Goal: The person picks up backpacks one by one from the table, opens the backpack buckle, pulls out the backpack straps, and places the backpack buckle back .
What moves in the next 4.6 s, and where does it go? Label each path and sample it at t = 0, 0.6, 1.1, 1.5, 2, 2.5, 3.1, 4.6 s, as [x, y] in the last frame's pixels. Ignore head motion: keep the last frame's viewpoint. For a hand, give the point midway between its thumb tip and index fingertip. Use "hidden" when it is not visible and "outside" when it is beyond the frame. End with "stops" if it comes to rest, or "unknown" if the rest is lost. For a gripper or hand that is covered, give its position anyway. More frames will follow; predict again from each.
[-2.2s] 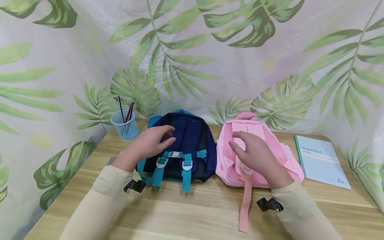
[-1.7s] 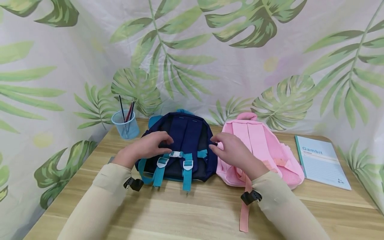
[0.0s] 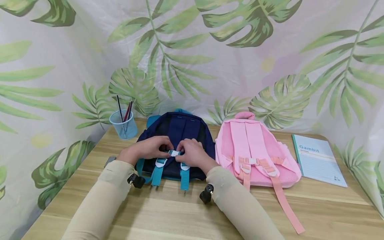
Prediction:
left hand: [165, 154] [165, 154] [166, 154] [164, 152] [163, 150] [163, 151] [163, 151] [158, 142]
right hand: [171, 155] [171, 154] [171, 154] [173, 152] [173, 147] [179, 153] [179, 153] [165, 148]

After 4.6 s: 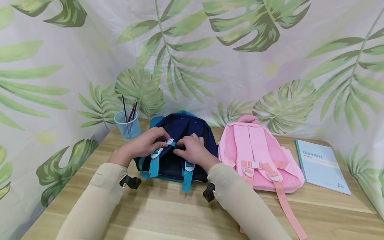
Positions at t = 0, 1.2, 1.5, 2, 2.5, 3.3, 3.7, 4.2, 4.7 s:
right hand: [169, 149] [168, 141] [167, 141] [165, 141] [163, 140] [166, 140] [166, 140] [168, 142] [169, 141]

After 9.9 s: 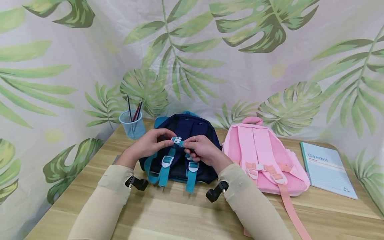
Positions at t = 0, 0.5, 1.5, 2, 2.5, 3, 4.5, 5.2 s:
left hand: [169, 140] [169, 140] [171, 142] [172, 148] [172, 150] [172, 152] [173, 139] [173, 140]

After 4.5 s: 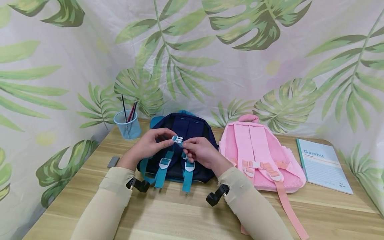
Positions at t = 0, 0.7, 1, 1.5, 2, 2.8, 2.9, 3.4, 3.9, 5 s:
left hand: [168, 139] [169, 140] [168, 139] [169, 140] [170, 142] [169, 152] [169, 153] [168, 155] [170, 144] [168, 138]

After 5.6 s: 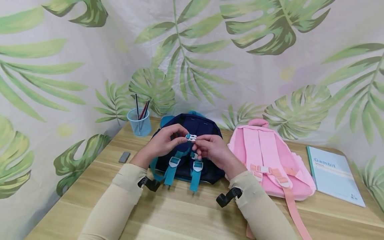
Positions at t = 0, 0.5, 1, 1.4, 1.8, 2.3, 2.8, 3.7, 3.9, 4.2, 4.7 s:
left hand: [181, 138] [183, 140] [178, 153] [178, 154] [178, 154] [178, 155] [178, 155] [181, 150] [186, 149] [197, 150] [218, 154]
right hand: [187, 141] [187, 138] [190, 138] [194, 137] [195, 137] [203, 142] [211, 155] [214, 157] [219, 157] [230, 158] [252, 161]

